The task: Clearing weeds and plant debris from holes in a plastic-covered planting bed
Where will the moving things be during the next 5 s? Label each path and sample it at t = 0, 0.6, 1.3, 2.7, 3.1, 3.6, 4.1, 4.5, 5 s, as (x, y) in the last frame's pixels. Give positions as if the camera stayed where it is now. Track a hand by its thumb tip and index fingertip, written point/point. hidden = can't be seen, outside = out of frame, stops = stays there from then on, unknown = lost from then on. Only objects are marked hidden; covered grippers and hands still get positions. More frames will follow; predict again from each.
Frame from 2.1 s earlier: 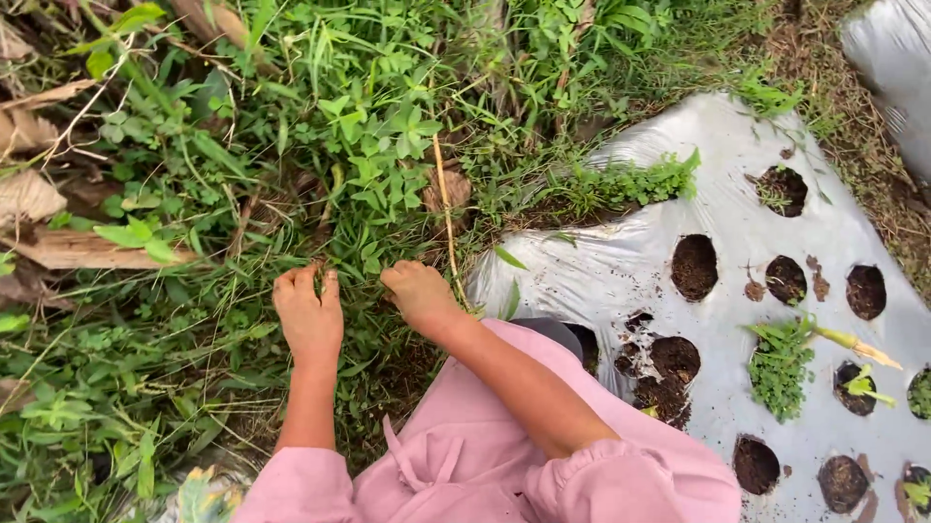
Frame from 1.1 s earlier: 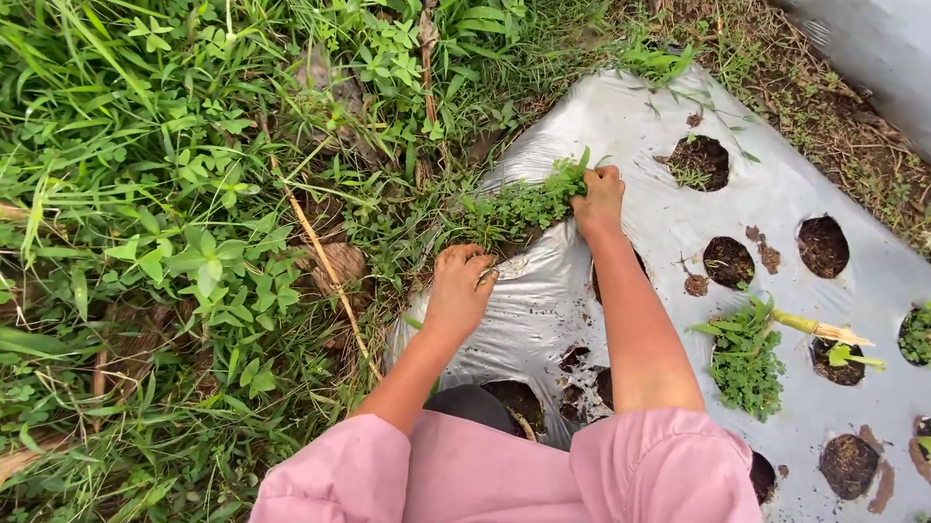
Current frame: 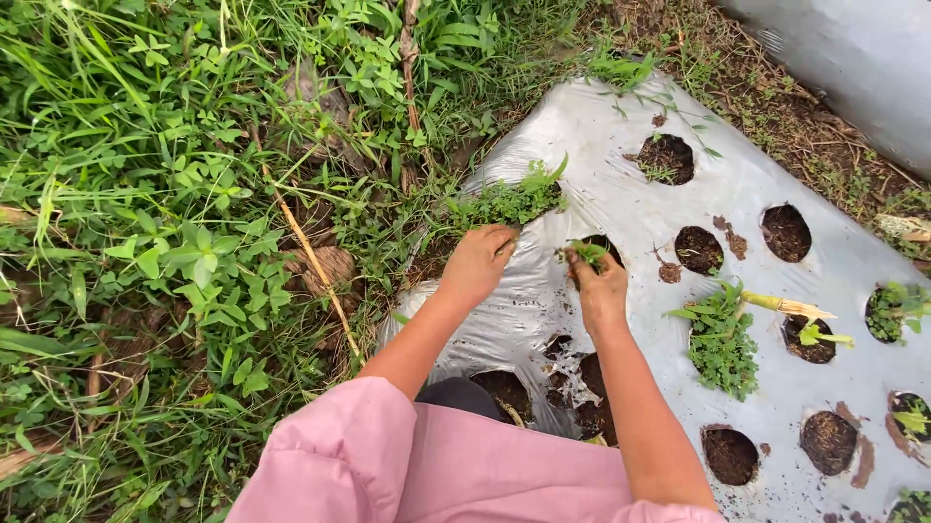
bunch of small leafy green weeds: (586, 254) (573, 299) (576, 297) (555, 184) (530, 191) (527, 196) (579, 190) (577, 193) (562, 192)
left hand: (515, 244)/(518, 234) (542, 187)/(529, 183) (523, 205)/(518, 204) (472, 234)/(478, 231) (484, 236)/(488, 232) (480, 235)/(483, 231) (501, 221)/(495, 205) (532, 211)/(533, 194) (528, 197)/(527, 199)
right hand: (568, 254)/(573, 248) (559, 302)/(559, 299) (564, 305)/(566, 303) (566, 188)/(563, 186) (541, 195)/(542, 189) (524, 212)/(546, 212) (571, 187)/(586, 185) (572, 194)/(576, 186) (556, 194)/(559, 188)

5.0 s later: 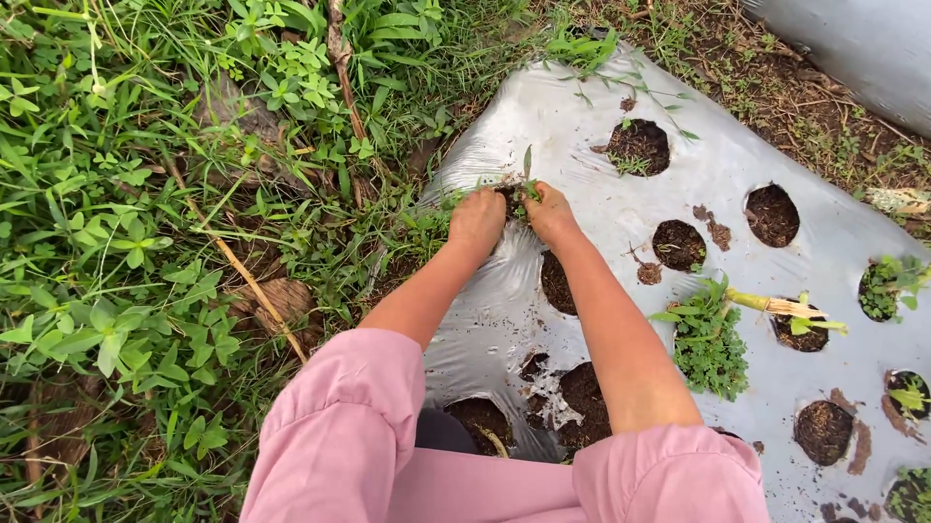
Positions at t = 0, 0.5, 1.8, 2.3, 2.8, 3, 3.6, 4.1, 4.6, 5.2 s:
bunch of small leafy green weeds: (528, 195) (505, 192) (559, 188) (524, 174) (511, 198) (510, 196) (466, 208) (522, 187) (473, 216) (465, 218)
left hand: (492, 204)/(492, 205) (456, 226)/(455, 214) (502, 212)/(507, 204) (488, 231)/(499, 218) (441, 243)/(444, 226) (441, 237)/(444, 222) (463, 251)/(458, 244) (438, 243)/(431, 228) (449, 244)/(442, 227) (444, 248)/(435, 238)
right hand: (522, 196)/(526, 187) (505, 181)/(511, 192) (549, 184)/(549, 173) (526, 191)/(535, 168) (507, 212)/(509, 206) (505, 207)/(526, 190) (477, 219)/(466, 216) (524, 195)/(521, 183) (481, 214)/(491, 216) (480, 208)/(484, 216)

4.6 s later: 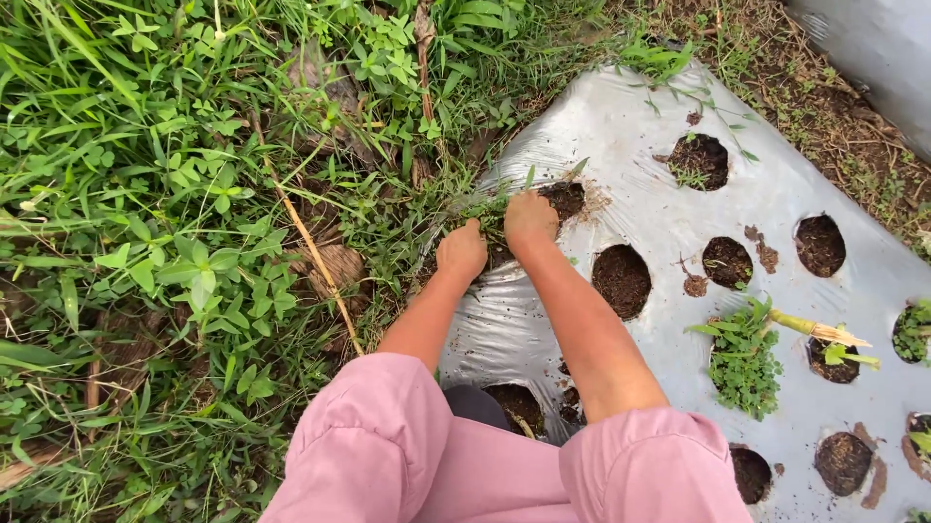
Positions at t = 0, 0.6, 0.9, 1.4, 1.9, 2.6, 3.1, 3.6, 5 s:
bunch of small leafy green weeds: (505, 215) (498, 216) (500, 224) (522, 201) (558, 190) (496, 215) (499, 204) (547, 245) (579, 157)
left hand: (478, 239)/(473, 222) (473, 243)/(465, 231) (472, 245)/(466, 237) (451, 255)/(454, 242) (480, 224)/(473, 209) (450, 270)/(447, 270) (449, 264)/(446, 271) (440, 266)/(436, 268) (434, 253)/(432, 241)
right hand: (514, 214)/(523, 217) (514, 208)/(516, 216) (504, 232)/(515, 237) (511, 214)/(505, 222) (543, 207)/(559, 193) (497, 224)/(512, 213) (486, 217)/(495, 213) (543, 257)/(549, 248) (575, 165)/(584, 160)

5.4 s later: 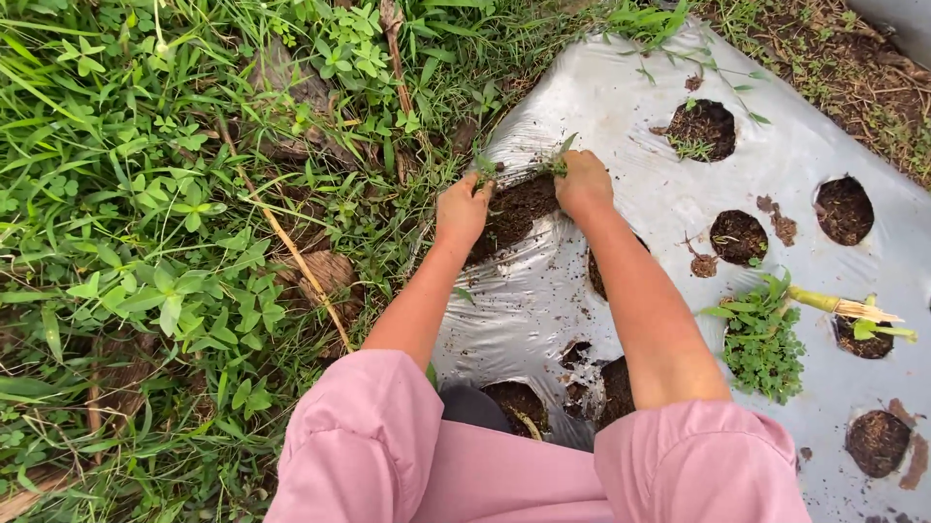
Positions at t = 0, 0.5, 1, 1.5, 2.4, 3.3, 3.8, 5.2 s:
bunch of small leafy green weeds: (557, 164) (507, 193) (472, 222) (468, 241) (433, 255) (427, 254) (357, 270) hidden
tuft of grassy weeds: (482, 173) (471, 220) (459, 224) (457, 231) (375, 355) (412, 314) (217, 406) hidden
left hand: (484, 197)/(478, 186) (472, 235)/(459, 234) (468, 231)/(458, 219) (463, 243)/(460, 230) (390, 382)/(392, 357) (416, 318)/(414, 313) (219, 405)/(249, 413) (222, 515)/(171, 505)
right hand: (561, 176)/(566, 162) (517, 209)/(512, 188) (485, 220)/(492, 223) (467, 251)/(479, 251) (440, 269)/(445, 258) (432, 265)/(433, 245) (342, 281)/(338, 256) outside/(187, 497)

